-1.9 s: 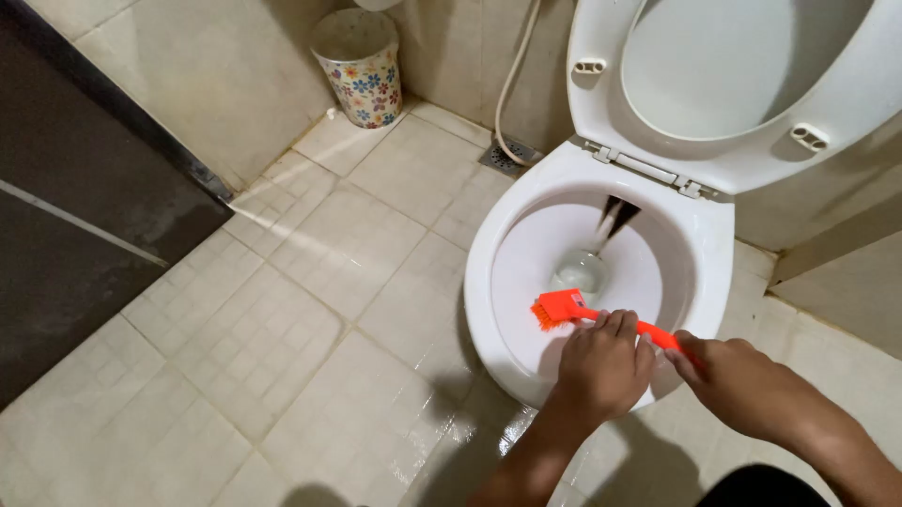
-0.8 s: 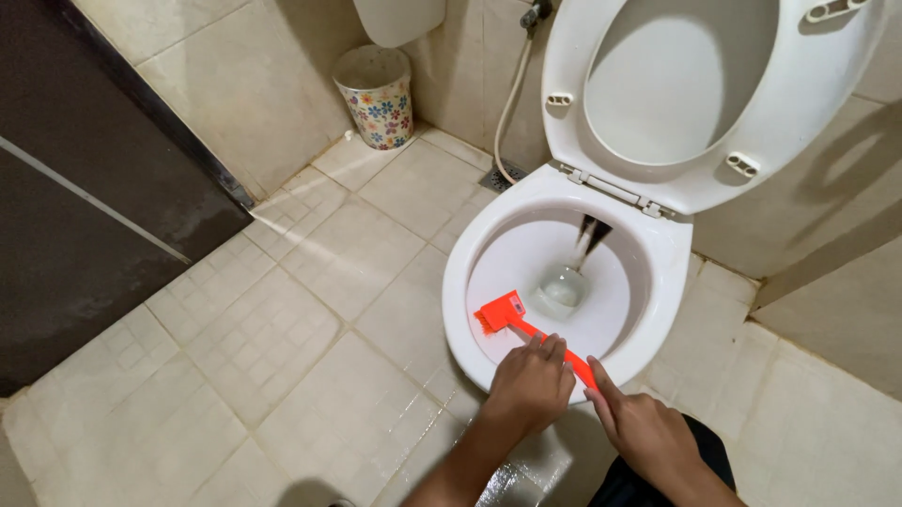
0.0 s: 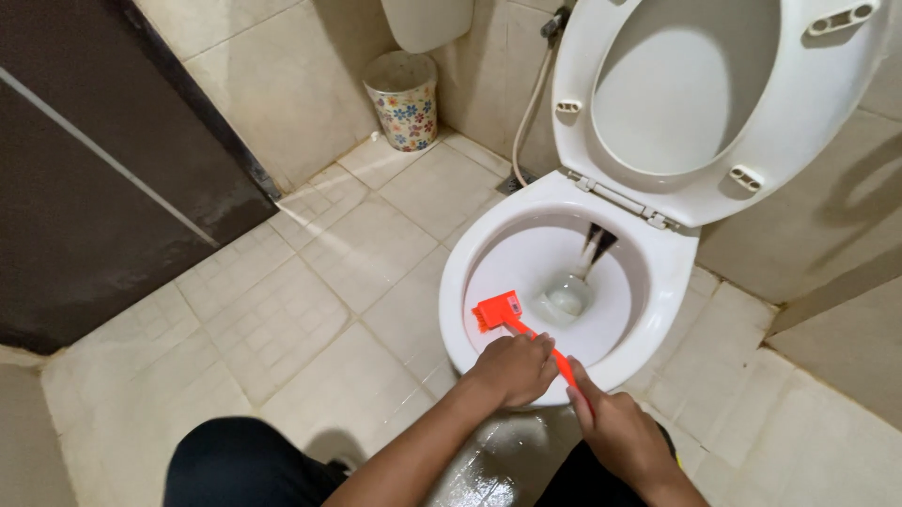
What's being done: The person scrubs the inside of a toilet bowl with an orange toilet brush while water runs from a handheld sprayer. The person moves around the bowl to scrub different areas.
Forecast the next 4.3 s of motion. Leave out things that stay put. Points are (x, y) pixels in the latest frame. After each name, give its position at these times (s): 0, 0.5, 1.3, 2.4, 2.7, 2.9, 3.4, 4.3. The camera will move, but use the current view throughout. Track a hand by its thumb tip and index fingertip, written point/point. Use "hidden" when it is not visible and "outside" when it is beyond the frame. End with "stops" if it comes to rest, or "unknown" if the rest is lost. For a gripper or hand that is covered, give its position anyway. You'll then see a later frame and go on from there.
orange toilet brush: (540, 338) (536, 324) (529, 319) (524, 310) (544, 335) (538, 321) (555, 331) (555, 313)
left hand: (554, 363)/(546, 344) (552, 347)/(547, 335) (538, 331)/(532, 332) (540, 320)/(532, 319) (563, 347)/(550, 347) (554, 331)/(542, 327) (572, 344)/(555, 334) (570, 326)/(556, 319)
right hand: (571, 394)/(568, 357) (572, 378)/(574, 348) (553, 361)/(556, 337) (545, 351)/(548, 332) (572, 378)/(572, 351) (563, 360)/(564, 334) (579, 371)/(582, 344) (575, 347)/(581, 326)

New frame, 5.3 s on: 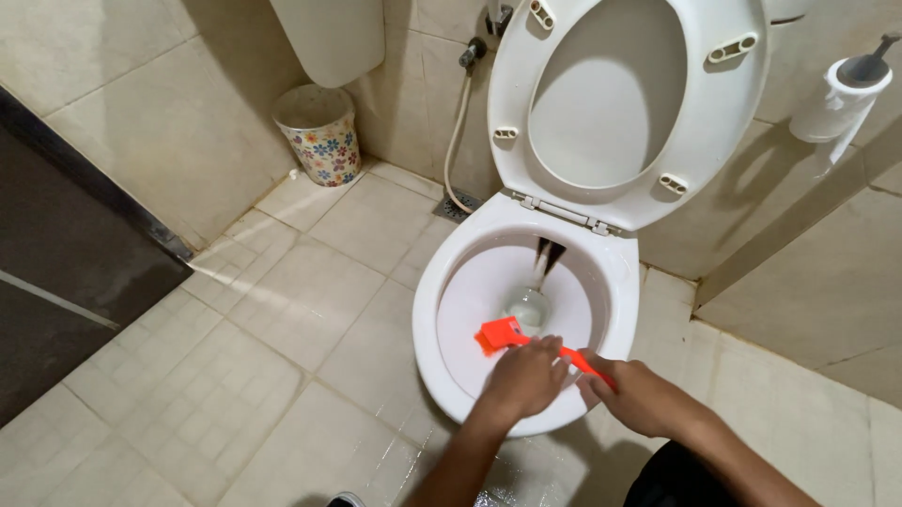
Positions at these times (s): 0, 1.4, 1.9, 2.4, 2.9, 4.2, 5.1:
orange toilet brush: (552, 348) (552, 355) (544, 347) (521, 326) (520, 310) (494, 323) (491, 313)
left hand: (563, 362)/(556, 342) (560, 363)/(548, 365) (558, 363)/(544, 356) (528, 336)/(517, 331) (527, 321)/(517, 319) (493, 329)/(491, 329) (485, 311)/(492, 309)
right hand: (583, 375)/(572, 349) (588, 383)/(575, 355) (578, 378)/(569, 349) (542, 356)/(539, 338) (536, 340)/(536, 324) (493, 342)/(508, 337) (485, 325)/(498, 327)

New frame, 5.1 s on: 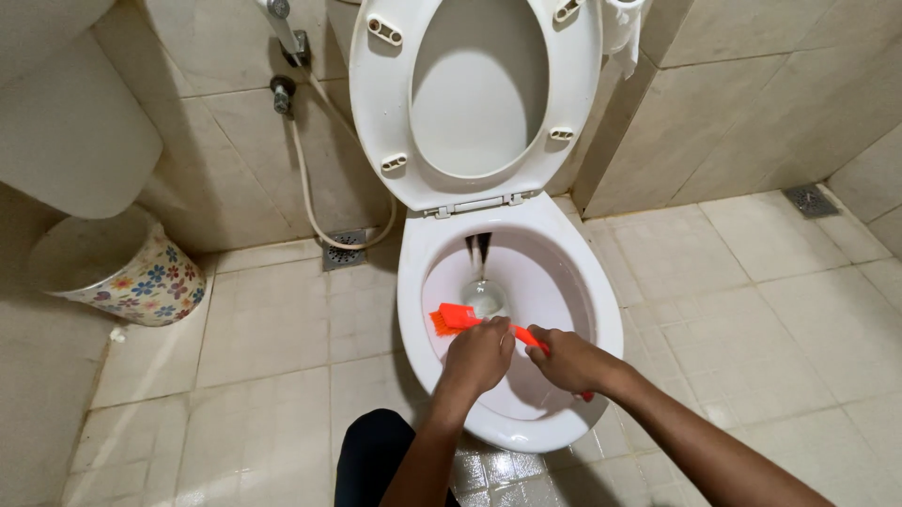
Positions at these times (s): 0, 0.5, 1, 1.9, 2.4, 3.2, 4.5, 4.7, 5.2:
orange toilet brush: (516, 332) (521, 318) (526, 315) (538, 324) (537, 328) (557, 313) (547, 307) (569, 306) (558, 311)
left hand: (509, 333)/(506, 327) (519, 321)/(514, 313) (530, 324)/(523, 314) (544, 335)/(528, 318) (539, 335)/(526, 331) (562, 321)/(545, 309) (547, 308)/(535, 315) (572, 308)/(563, 313) (550, 295)/(535, 341)
right hand: (530, 348)/(529, 339) (553, 341)/(535, 317) (582, 347)/(541, 318) (598, 341)/(551, 321) (594, 352)/(559, 329) (620, 326)/(572, 315) (609, 326)/(569, 310) (621, 306)/(590, 308) (589, 318)/(573, 309)

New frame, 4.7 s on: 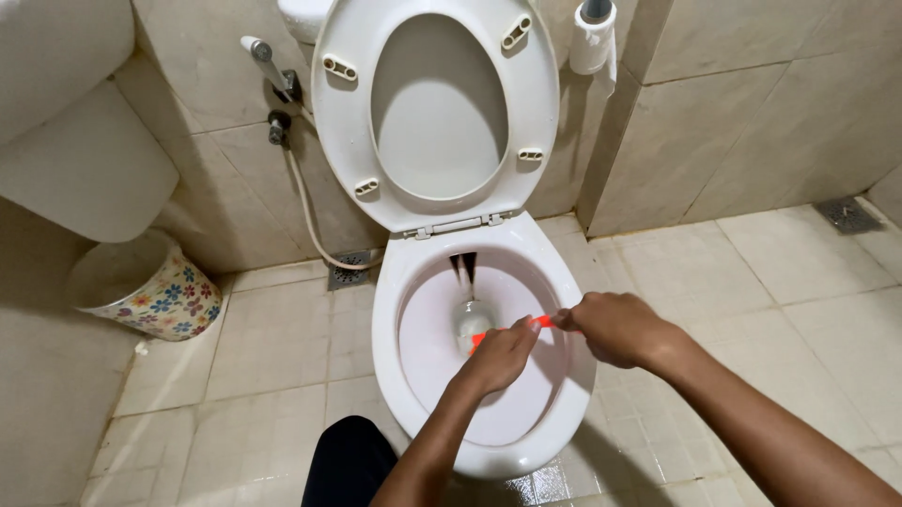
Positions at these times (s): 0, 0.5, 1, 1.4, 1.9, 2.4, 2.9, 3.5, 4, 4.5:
orange toilet brush: (536, 323) (529, 328) (532, 326) (531, 324) (525, 330) (494, 330) (484, 337) (484, 331) (508, 333) (539, 305)
left hand: (536, 325)/(534, 329) (521, 311)/(511, 358) (529, 312)/(525, 337) (530, 315)/(514, 334) (544, 327)/(515, 341) (499, 325)/(486, 328) (489, 333)/(476, 328) (487, 334)/(476, 332) (509, 345)/(500, 328) (538, 338)/(532, 305)
right hand: (587, 324)/(557, 325) (558, 336)/(544, 325) (578, 339)/(543, 328) (582, 341)/(541, 323) (580, 345)/(558, 341) (530, 359)/(516, 336) (532, 390)/(509, 344) (520, 387)/(502, 344) (564, 350)/(526, 332) (569, 332)/(563, 310)

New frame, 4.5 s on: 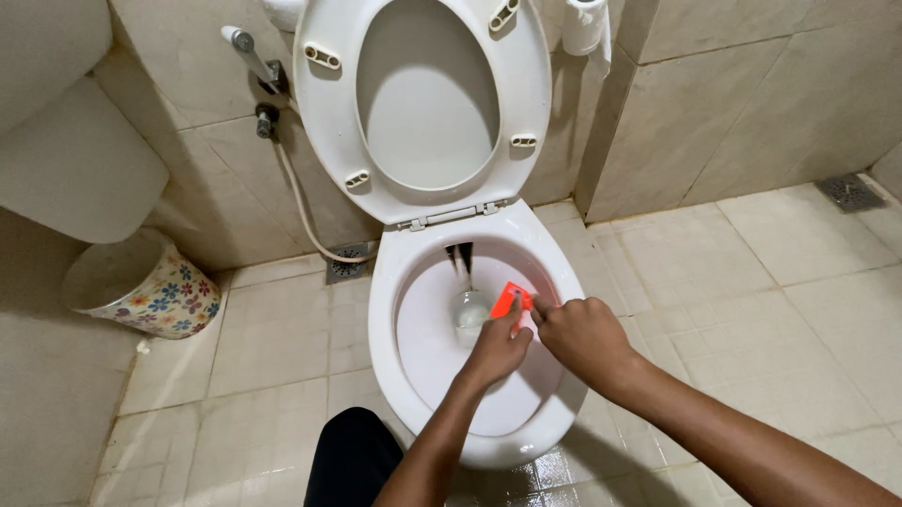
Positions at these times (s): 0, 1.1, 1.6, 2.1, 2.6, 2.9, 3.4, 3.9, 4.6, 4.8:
orange toilet brush: (524, 299) (515, 317) (513, 324) (505, 327) (480, 330) (487, 341) (482, 304) (479, 302) (481, 317) (494, 317)
left hand: (525, 331)/(518, 299) (520, 319)/(522, 326) (506, 324)/(510, 329) (497, 324)/(496, 334) (476, 320)/(472, 334) (478, 339)/(479, 340) (482, 313)/(473, 294) (487, 316)/(471, 297) (501, 321)/(484, 319) (510, 322)/(492, 321)
right hand: (555, 325)/(549, 303) (569, 329)/(528, 324) (564, 337)/(528, 323) (551, 343)/(517, 327) (516, 368)/(493, 341) (535, 370)/(503, 349) (524, 339)/(499, 310) (525, 341)/(499, 308) (548, 343)/(504, 313) (566, 329)/(514, 309)

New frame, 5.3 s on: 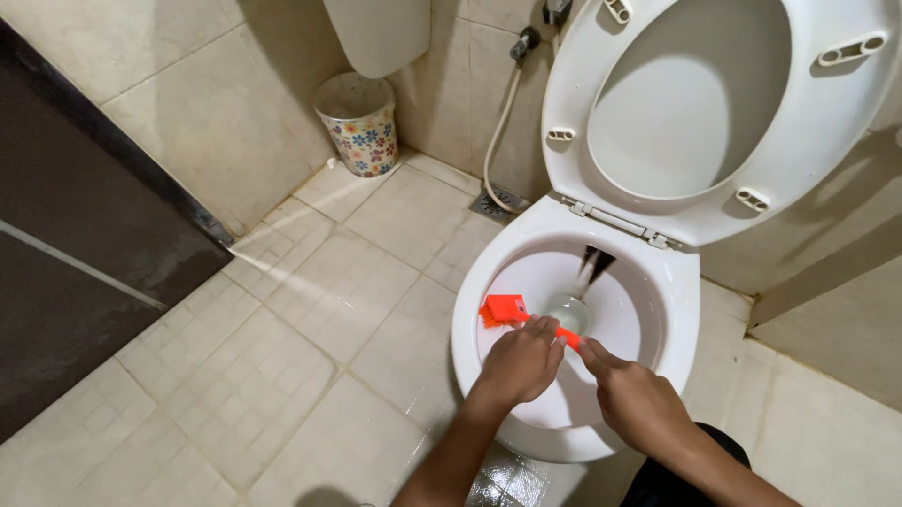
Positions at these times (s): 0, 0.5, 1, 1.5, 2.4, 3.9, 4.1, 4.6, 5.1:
orange toilet brush: (555, 331) (571, 347) (571, 341) (572, 351) (542, 348) (535, 328) (539, 314) (537, 328) (541, 326)
left hand: (560, 343)/(551, 324) (569, 364)/(561, 340) (575, 355)/(559, 332) (577, 365)/(563, 343) (544, 367)/(532, 332) (544, 356)/(543, 320) stops
right hand: (609, 389)/(578, 334) (649, 400)/(596, 352) (644, 397)/(593, 348) (632, 409)/(595, 359) (571, 406)/(560, 361) (563, 382)/(555, 346) (559, 373)/(558, 333) (566, 386)/(557, 343) (573, 387)/(565, 349)

